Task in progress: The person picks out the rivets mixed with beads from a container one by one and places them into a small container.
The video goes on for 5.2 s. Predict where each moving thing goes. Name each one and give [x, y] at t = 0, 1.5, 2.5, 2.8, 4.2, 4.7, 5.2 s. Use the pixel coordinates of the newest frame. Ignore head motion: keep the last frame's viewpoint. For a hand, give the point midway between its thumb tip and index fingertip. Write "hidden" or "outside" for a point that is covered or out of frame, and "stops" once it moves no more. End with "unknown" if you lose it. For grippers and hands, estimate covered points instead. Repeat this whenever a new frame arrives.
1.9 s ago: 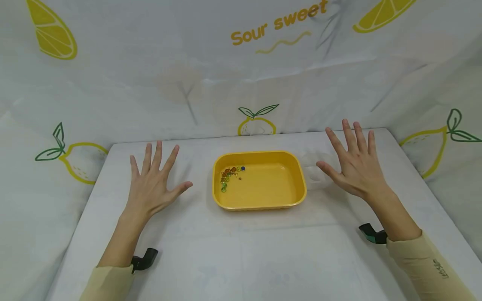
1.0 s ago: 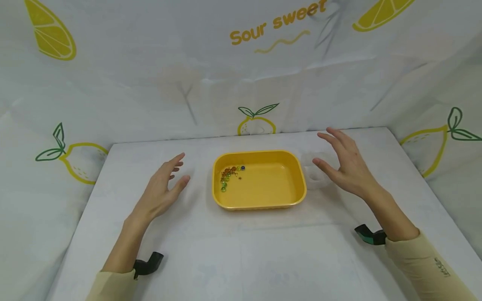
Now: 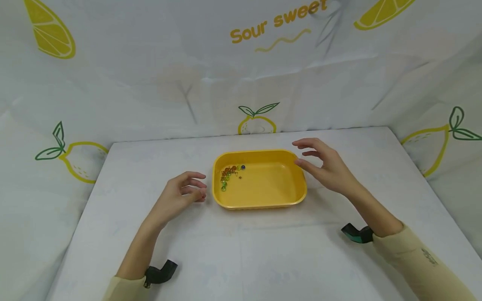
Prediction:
left hand: [209, 186] [218, 190] stops
right hand: [301, 154] [267, 161] [253, 164] [250, 166] [245, 177] stops

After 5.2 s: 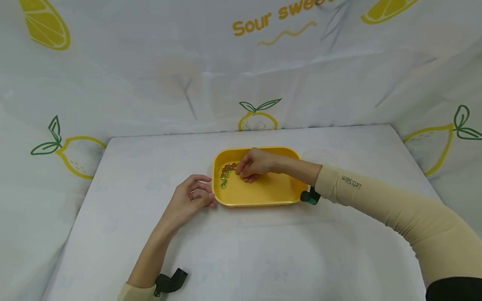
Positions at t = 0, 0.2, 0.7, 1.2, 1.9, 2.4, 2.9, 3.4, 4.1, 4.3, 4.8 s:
small copper rivet: hidden hidden hidden hidden [243, 167] [248, 164] [256, 159] [263, 158] [273, 159] [277, 160] [287, 161]
right hand: [245, 176] [245, 177] [247, 177] [249, 174] [251, 168] [255, 164] [263, 159] [270, 159] [282, 161] [286, 161] [296, 162]

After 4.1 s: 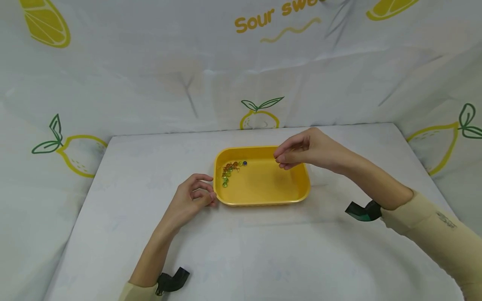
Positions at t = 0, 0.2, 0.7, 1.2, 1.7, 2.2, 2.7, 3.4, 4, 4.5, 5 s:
small copper rivet: [276, 158] [279, 159] [290, 160] [304, 158] [318, 156] [322, 155] [322, 158] [321, 159] [320, 159] [320, 170] [320, 170]
right hand: [285, 160] [289, 160] [298, 162] [312, 158] [327, 157] stops

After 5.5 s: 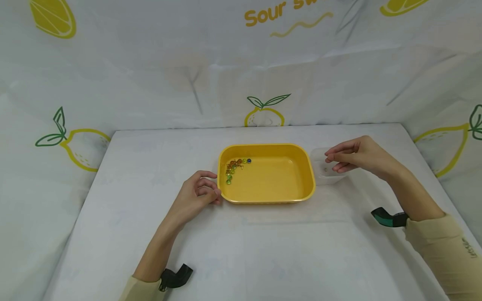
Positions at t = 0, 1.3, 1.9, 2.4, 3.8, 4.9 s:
right hand: [336, 157] [304, 152] [287, 152] [275, 154] [252, 165] [246, 167]

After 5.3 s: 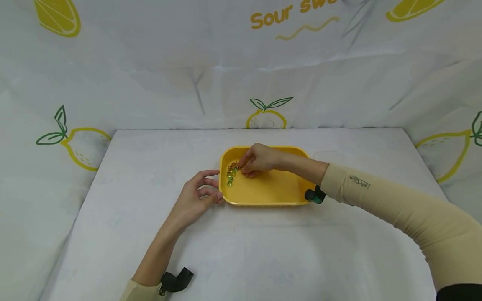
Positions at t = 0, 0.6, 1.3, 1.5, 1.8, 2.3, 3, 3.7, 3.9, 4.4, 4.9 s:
small copper rivet: hidden hidden hidden hidden hidden [241, 167] [246, 162] [252, 158] [254, 157] [259, 155] [269, 153]
right hand: [247, 171] [244, 174] [242, 177] [244, 179] [245, 177] [247, 169] [254, 163] [260, 160] [262, 158] [267, 155] [279, 154]

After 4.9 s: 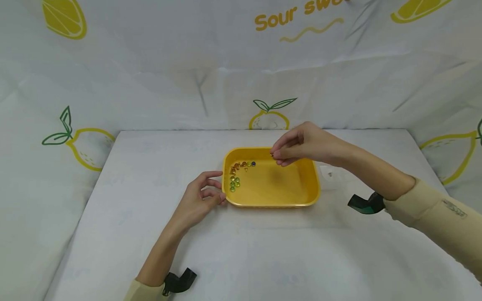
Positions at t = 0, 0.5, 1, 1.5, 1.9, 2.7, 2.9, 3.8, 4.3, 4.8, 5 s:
small copper rivet: [273, 154] [284, 151] [299, 149] [311, 149] [318, 150] [329, 153] [331, 154] [340, 161] [340, 163] [339, 163] [324, 174]
right hand: [282, 156] [292, 154] [308, 151] [320, 149] [328, 150] [337, 155] [340, 155] [350, 162] stops

